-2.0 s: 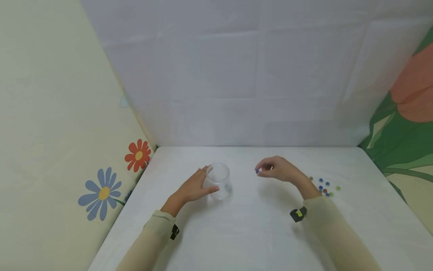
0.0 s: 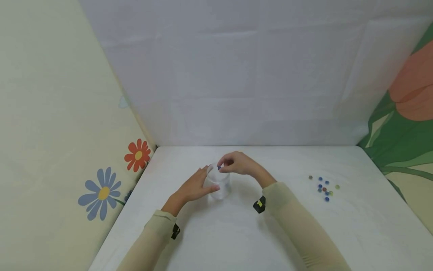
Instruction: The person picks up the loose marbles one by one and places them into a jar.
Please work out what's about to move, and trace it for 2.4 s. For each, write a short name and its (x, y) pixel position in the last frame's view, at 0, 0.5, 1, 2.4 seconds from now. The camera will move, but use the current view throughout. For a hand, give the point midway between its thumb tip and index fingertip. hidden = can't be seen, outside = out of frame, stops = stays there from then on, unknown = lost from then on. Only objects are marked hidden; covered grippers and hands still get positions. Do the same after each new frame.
dark blue marble: (219, 168) (220, 196) (220, 196) hidden
right hand: (211, 169) (213, 168) (223, 166) (271, 168)

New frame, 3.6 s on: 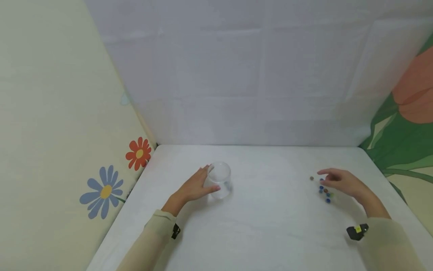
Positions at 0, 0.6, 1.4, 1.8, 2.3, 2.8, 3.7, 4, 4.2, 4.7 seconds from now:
pale yellow-green marble: hidden hidden (338, 188) (338, 188) (338, 188) (338, 188) (327, 183) (319, 181) (313, 180) (299, 177)
right hand: (310, 177) (321, 182) (331, 186) (333, 188) (332, 189) (332, 189) (320, 183) (311, 182) (305, 182) (292, 179)

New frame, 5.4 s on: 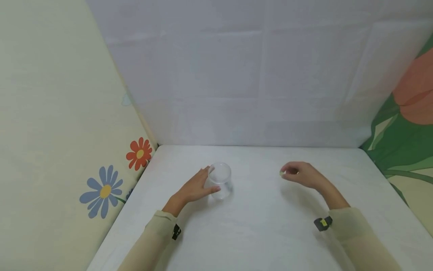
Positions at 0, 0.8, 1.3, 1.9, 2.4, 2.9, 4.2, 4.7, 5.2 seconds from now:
pale yellow-green marble: (282, 173) (261, 169) (251, 168) (234, 169) (224, 168) (221, 168) (230, 194) stops
right hand: (274, 175) (254, 171) (243, 169) (227, 169) (217, 169) (214, 169) (239, 168) (262, 169) (279, 171)

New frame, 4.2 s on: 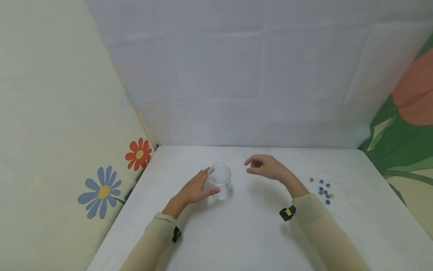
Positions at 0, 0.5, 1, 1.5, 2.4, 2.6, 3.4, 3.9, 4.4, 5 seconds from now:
right hand: (238, 168) (261, 169) (278, 171) (295, 173) (316, 177) (317, 179) (320, 185) (322, 186) (321, 183) (318, 181)

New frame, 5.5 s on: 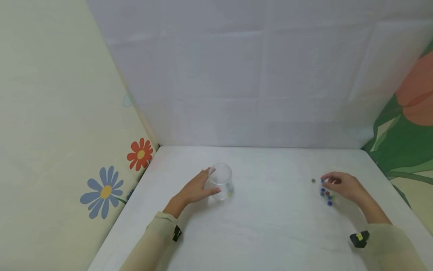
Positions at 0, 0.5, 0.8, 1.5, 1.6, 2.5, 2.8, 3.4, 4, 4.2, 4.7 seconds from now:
blue marble: (323, 181) (319, 181) (314, 181) (303, 178) (301, 178) (284, 174) (280, 173) (270, 171) (257, 170) (250, 168) (237, 168)
right hand: (315, 182) (310, 183) (306, 182) (294, 179) (292, 179) (276, 175) (272, 174) (263, 173) (248, 171) (243, 170) (228, 169)

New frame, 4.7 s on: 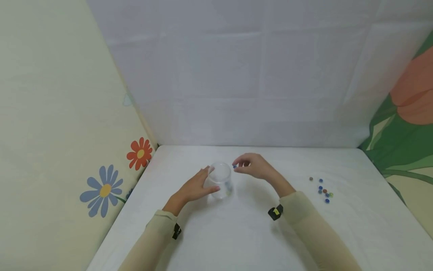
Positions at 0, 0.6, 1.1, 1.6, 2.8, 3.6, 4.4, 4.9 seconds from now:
blue marble: (235, 166) (224, 167) hidden hidden hidden hidden hidden hidden
right hand: (226, 168) (216, 168) (215, 169) (218, 167) (248, 162) (277, 164) (294, 165) (302, 170)

